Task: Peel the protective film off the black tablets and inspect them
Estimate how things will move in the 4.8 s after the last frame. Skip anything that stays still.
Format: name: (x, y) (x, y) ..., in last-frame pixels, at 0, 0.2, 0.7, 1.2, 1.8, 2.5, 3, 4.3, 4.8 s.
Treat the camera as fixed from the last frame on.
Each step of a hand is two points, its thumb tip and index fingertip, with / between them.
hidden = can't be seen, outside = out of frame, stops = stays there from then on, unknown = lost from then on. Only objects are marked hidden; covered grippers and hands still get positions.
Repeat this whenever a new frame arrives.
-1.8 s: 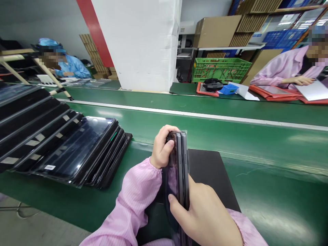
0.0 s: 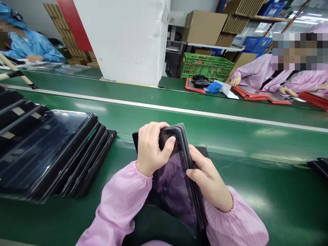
grey-backed tablet in clear film: (192, 175) (192, 175) (193, 174) (193, 161) (192, 161) (191, 156) (190, 154) stops
grey-backed tablet in clear film: (172, 176) (172, 176) (172, 174) (172, 161) (170, 161) (169, 157) stops
left hand: (175, 136)/(170, 130) (175, 136)/(170, 131) (176, 136)/(175, 127) (182, 131)/(182, 120) (177, 134)/(186, 128) (163, 126)/(165, 136) (164, 127)/(167, 136) (165, 131)/(170, 139) (165, 130)/(170, 138)
right hand: (187, 168)/(183, 168) (185, 163)/(182, 166) (183, 168)/(172, 151) (181, 163)/(178, 137) (180, 163)/(177, 137) (183, 164)/(178, 137) (186, 145)/(178, 146) (189, 151)/(179, 142) (191, 145)/(177, 140)

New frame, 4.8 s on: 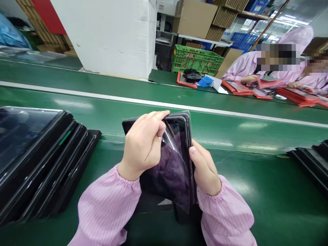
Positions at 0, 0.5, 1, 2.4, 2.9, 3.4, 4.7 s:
grey-backed tablet in clear film: (191, 157) (190, 159) (189, 161) (169, 191) (179, 181) (158, 156) (184, 167)
grey-backed tablet in clear film: (163, 159) (164, 160) (163, 162) (157, 192) (166, 181) (148, 158) (169, 167)
left hand: (157, 130)/(163, 139) (157, 129)/(163, 137) (156, 126)/(159, 137) (151, 126)/(167, 119) (158, 125)/(168, 113) (123, 104)/(141, 126) (149, 116)/(156, 132)
right hand: (188, 146)/(172, 140) (183, 147)/(175, 154) (190, 145)/(171, 140) (157, 197)/(159, 152) (167, 176)/(162, 156) (147, 196)/(149, 156) (169, 211)/(163, 188)

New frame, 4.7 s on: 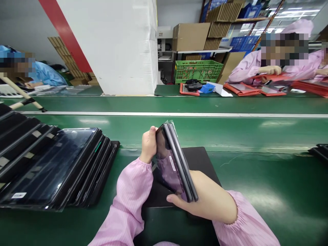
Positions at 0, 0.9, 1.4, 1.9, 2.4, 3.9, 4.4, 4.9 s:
grey-backed tablet in clear film: (182, 162) (180, 164) (185, 180) (157, 194) (166, 161) (166, 164) (167, 166) (163, 161)
grey-backed tablet in clear film: (171, 163) (169, 165) (171, 179) (125, 200) hidden hidden hidden hidden
left hand: (153, 126)/(160, 138) (153, 127)/(156, 141) (153, 131)/(161, 145) (116, 178)/(142, 173) (158, 187)/(159, 172) (161, 190)/(161, 176) (160, 193)/(163, 176) (155, 187)/(157, 182)
right hand: (173, 195)/(167, 178) (171, 200)/(181, 196) (178, 212)/(185, 215) (177, 177)/(161, 189) (177, 162)/(175, 154) unknown

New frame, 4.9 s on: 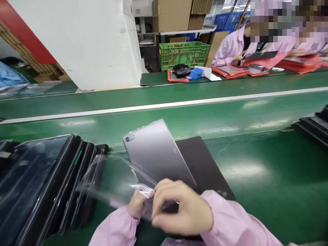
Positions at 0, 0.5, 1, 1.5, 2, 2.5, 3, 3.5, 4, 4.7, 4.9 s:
grey-backed tablet in clear film: (160, 159) (163, 162) (167, 164) (169, 168) (166, 166) (162, 164) (199, 162) (210, 171) (207, 167) (200, 168) (200, 168)
grey-backed tablet in clear film: hidden hidden hidden hidden hidden hidden hidden (138, 157) (145, 160) (148, 161) (148, 161)
left hand: (155, 189)/(157, 182) (162, 195)/(162, 179) (163, 197)/(166, 180) (163, 200)/(163, 181) (163, 197)/(165, 181) (156, 188)/(157, 176) unknown
right hand: (149, 219)/(158, 221) (181, 214)/(178, 218) (180, 223)/(184, 225) (178, 220)/(167, 218) (180, 201)/(184, 204) (182, 184)/(182, 171) (236, 166)/(230, 165) (221, 206)/(210, 197) (210, 200)/(199, 194) (205, 192)/(217, 165) (204, 194)/(221, 165)

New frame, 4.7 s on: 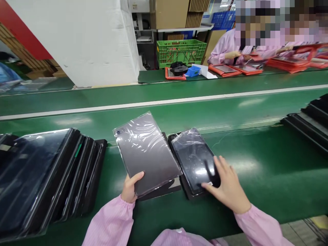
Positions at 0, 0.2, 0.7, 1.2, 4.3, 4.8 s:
grey-backed tablet in clear film: (195, 161) (196, 161) (194, 160) (199, 150) stops
grey-backed tablet in clear film: (147, 154) (146, 154) (145, 153) (155, 157) (157, 156) (163, 143)
left hand: (143, 171)/(141, 163) (144, 171)/(141, 163) (145, 171)/(141, 163) (150, 181)/(146, 167) (145, 183)/(145, 172) (143, 163)/(151, 150)
right hand: (200, 182)/(211, 158) (199, 184)/(215, 158) (196, 191)/(204, 168) (199, 169)/(199, 153) (183, 178)/(184, 165) (170, 163)/(165, 158)

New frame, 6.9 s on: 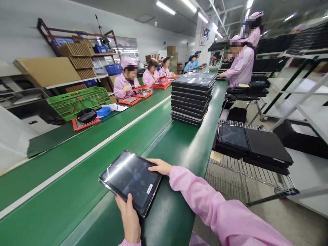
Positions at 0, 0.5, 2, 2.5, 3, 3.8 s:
grey-backed tablet in clear film: (136, 191) (181, 146) hidden hidden hidden hidden
grey-backed tablet in clear film: (131, 178) (181, 140) hidden hidden hidden hidden
black foam pad: (142, 212) (184, 155) hidden hidden hidden hidden
black foam pad: (137, 204) (182, 150) hidden hidden hidden hidden
left hand: (128, 192)/(118, 187) (187, 153)/(172, 147) outside unknown
right hand: (145, 168)/(143, 163) (197, 131)/(196, 131) (89, 233)/(94, 222) unknown

